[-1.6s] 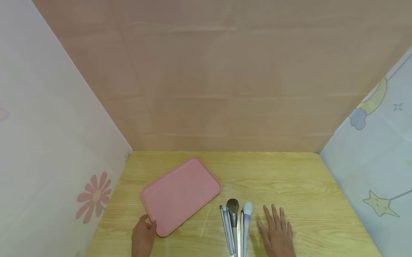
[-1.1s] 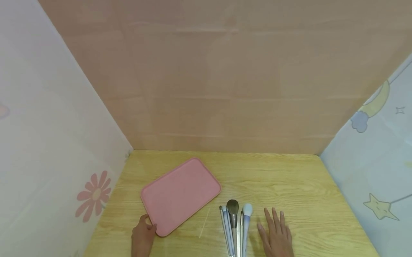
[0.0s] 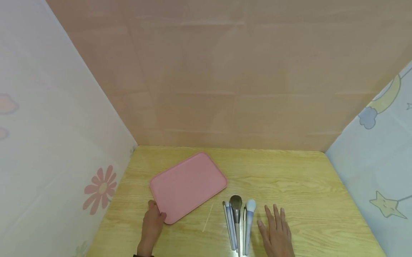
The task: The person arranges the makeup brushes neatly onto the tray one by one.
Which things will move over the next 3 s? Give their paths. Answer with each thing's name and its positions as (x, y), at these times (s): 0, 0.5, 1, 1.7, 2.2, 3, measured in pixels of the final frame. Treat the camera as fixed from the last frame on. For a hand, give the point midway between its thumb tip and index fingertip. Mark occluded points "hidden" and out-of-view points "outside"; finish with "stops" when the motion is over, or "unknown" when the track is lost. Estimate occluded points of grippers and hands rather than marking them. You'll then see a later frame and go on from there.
pink rectangular tray: (189, 187) (191, 184) (193, 182) (196, 179) (198, 177) (201, 175)
left hand: (160, 212) (162, 207) (164, 203) (166, 197) (168, 194) (170, 190)

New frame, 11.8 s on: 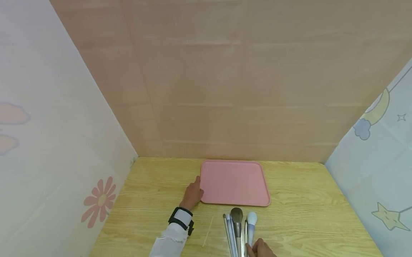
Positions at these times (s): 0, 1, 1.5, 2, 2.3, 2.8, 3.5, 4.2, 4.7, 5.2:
light blue makeup brush with large white bristles: hidden hidden hidden (255, 236) (255, 236) (257, 231) (257, 225) (256, 218) (257, 213) (258, 209)

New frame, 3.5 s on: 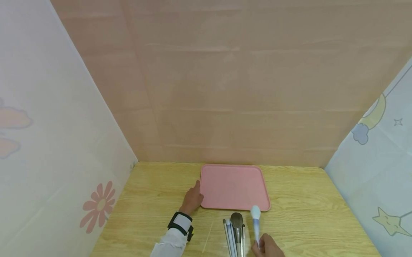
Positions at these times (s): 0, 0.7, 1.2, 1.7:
light blue makeup brush with large white bristles: (257, 230) (257, 223) (257, 217) (258, 214)
right hand: (262, 249) (262, 240) (263, 234) (264, 230)

